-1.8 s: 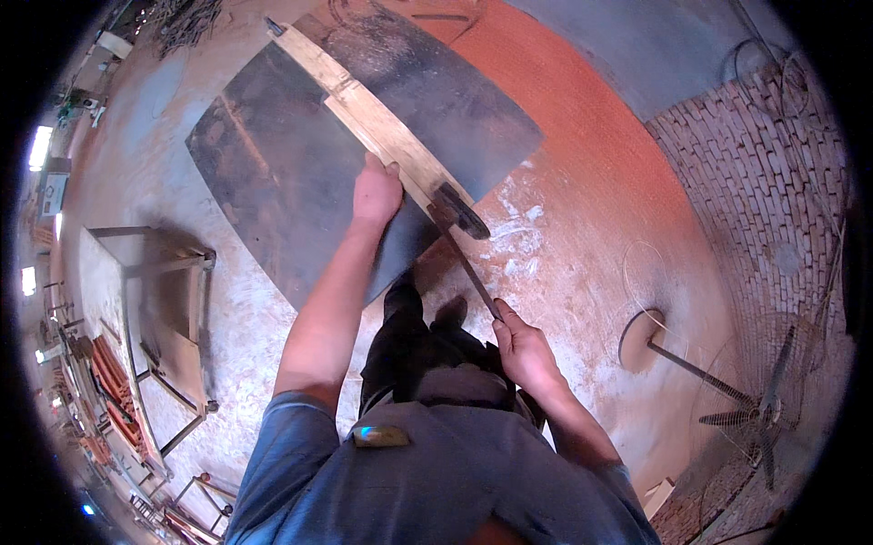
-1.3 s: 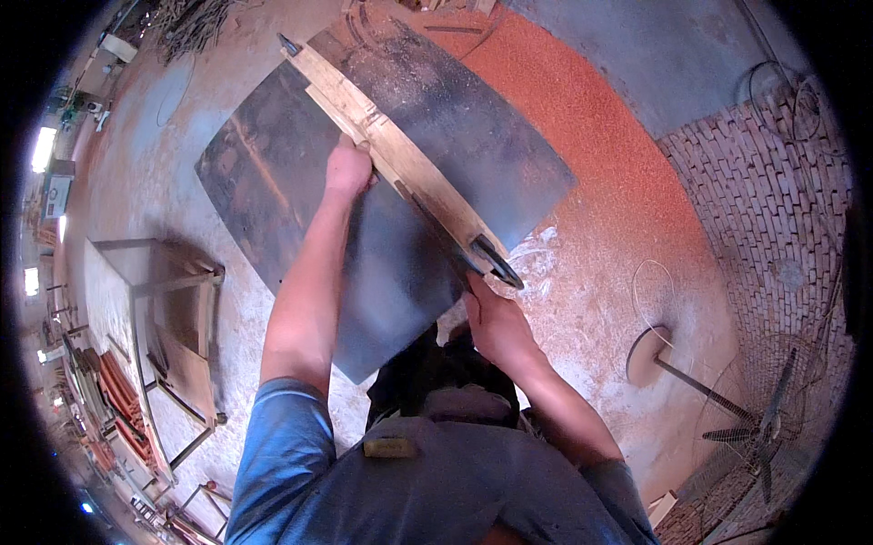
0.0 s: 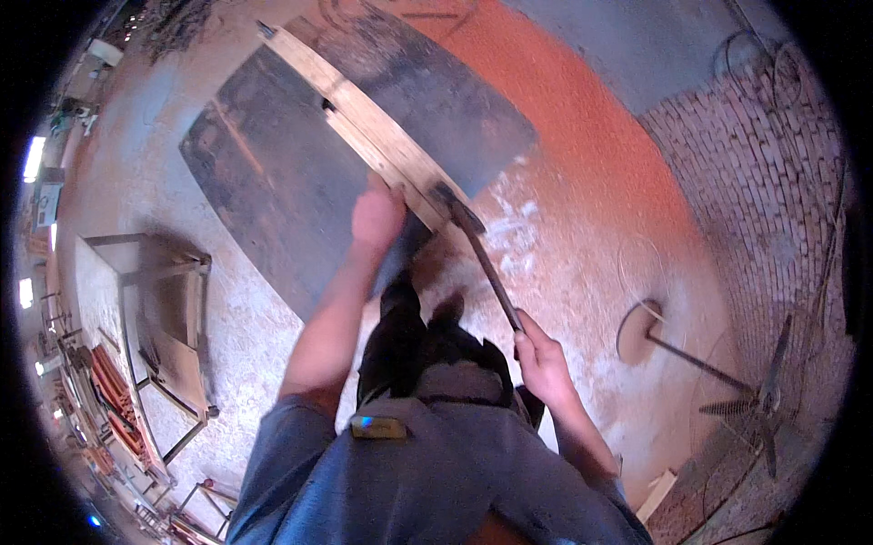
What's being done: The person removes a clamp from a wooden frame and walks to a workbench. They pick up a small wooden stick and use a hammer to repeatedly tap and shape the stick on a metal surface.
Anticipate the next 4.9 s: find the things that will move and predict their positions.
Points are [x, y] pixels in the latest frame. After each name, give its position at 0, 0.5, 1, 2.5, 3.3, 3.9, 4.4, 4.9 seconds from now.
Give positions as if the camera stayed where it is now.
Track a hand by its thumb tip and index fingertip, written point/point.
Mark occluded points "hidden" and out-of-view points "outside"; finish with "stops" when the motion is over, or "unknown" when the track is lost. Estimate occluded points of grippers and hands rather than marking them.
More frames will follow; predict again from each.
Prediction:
long dark brown stick: [490, 271] [474, 286] [441, 251] [379, 223] [241, 309] [171, 277] [149, 256] [141, 267]
pale yellow wooden slat: [383, 165] [380, 166] [355, 141] [177, 227] [151, 372] [119, 370] [106, 349] [97, 333]
left hand: [399, 188]/[379, 183] [395, 181]/[376, 180] [374, 154]/[357, 159] [218, 249]/[217, 235] [161, 373]/[169, 366] [139, 372]/[144, 375] [119, 347]/[124, 355] [107, 332]/[110, 328]
right hand: [519, 336]/[518, 314] [511, 341]/[507, 320] [476, 309]/[477, 289] [419, 272]/[420, 255] [268, 333]/[271, 316] [180, 286]/[184, 273] [149, 266]/[157, 255] [138, 277]/[147, 274]

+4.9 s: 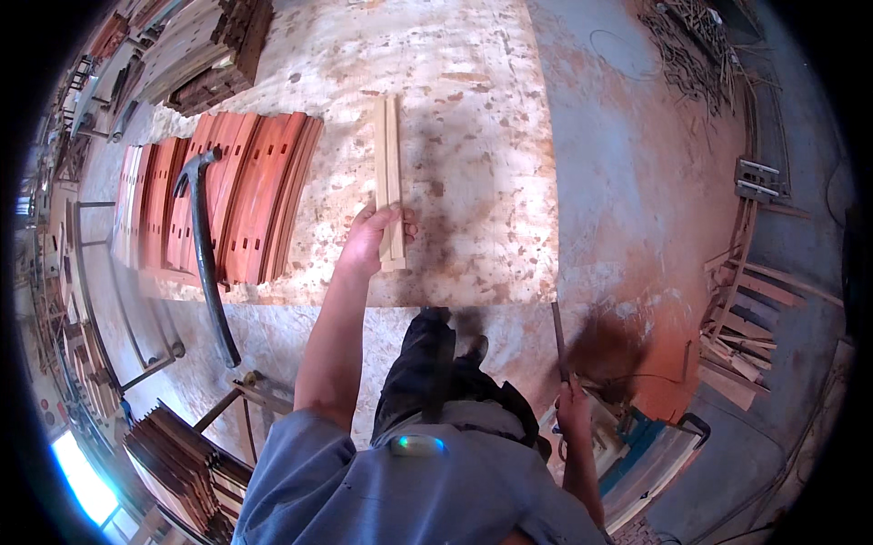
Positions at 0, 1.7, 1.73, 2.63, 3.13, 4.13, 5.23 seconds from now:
long dark brown stick: [559, 343] [482, 390] [478, 390] [428, 481] [498, 523] outside [604, 525]
pale yellow wooden slat: [389, 181] [392, 128] stops
pinkish-brown wooden slat: hidden hidden hidden [231, 518] [416, 536] [610, 505] [642, 474]
left hand: [396, 207]/[404, 206] [355, 467]/[344, 456] [349, 473]/[336, 463] [264, 525]/[255, 520] [412, 544]/[422, 534] [603, 511]/[603, 502] [638, 480]/[636, 473]
right hand: [565, 386]/[562, 382] [512, 420]/[509, 402] [511, 421]/[508, 403] [452, 509]/[453, 495] outside/[502, 535] outside [583, 543]/[587, 535]

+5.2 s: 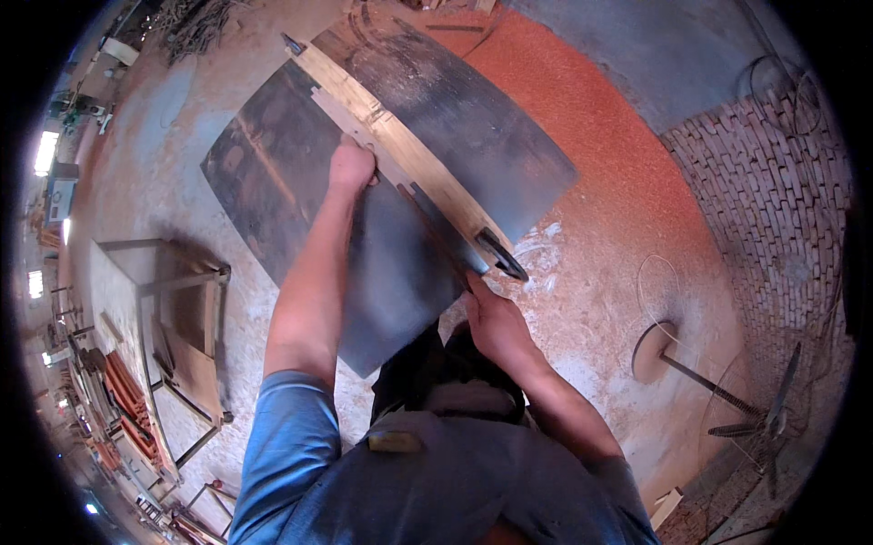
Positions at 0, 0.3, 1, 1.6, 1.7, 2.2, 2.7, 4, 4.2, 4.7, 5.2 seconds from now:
long dark brown stick: [435, 233] [390, 185] [494, 281] [514, 320] [512, 318] [482, 283] [403, 186] [509, 319] [505, 318] [496, 315] [427, 226]
pinkish-brown wooden slat: [359, 138] [329, 105] [373, 182] [422, 200] [421, 200] [393, 167] [333, 105] [419, 199] [416, 199] [411, 192] [350, 126]
left hand: [370, 144]/[360, 150] [339, 110]/[331, 117] [392, 210]/[386, 180] [439, 213]/[416, 201] [439, 214]/[417, 202] [408, 180]/[390, 178] [347, 113]/[339, 117] [434, 212]/[413, 208] [433, 214]/[410, 207] [426, 207]/[403, 201] [364, 139]/[352, 142]
right hand: [468, 298]/[472, 275] [420, 239]/[428, 222] [522, 346]/[521, 323] [544, 380]/[543, 358] [542, 377]/[541, 355] [514, 344]/[516, 322] [436, 247]/[443, 230] [537, 379]/[538, 356] [537, 376]/[536, 354] [523, 369]/[523, 347] [459, 285]/[463, 266]

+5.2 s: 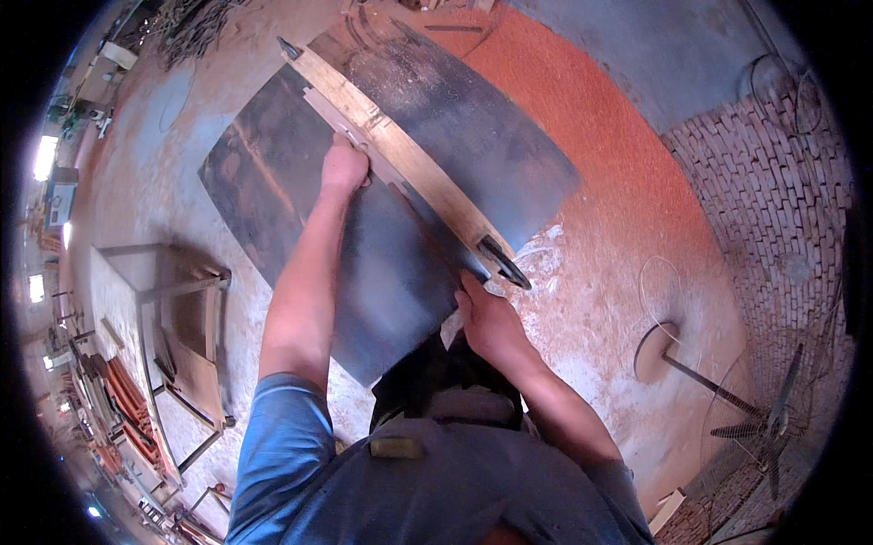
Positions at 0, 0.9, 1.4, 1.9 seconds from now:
long dark brown stick: [427, 234] [480, 270] [517, 335] [493, 301]
pinkish-brown wooden slat: [348, 132] [353, 182] [424, 206] [401, 182]
left hand: [362, 145]/[350, 148] [374, 214]/[362, 178] [443, 223]/[431, 225] [416, 196]/[402, 195]
right hand: [461, 295]/[465, 274] [514, 340]/[512, 317] [545, 394]/[545, 371] [523, 359]/[525, 338]

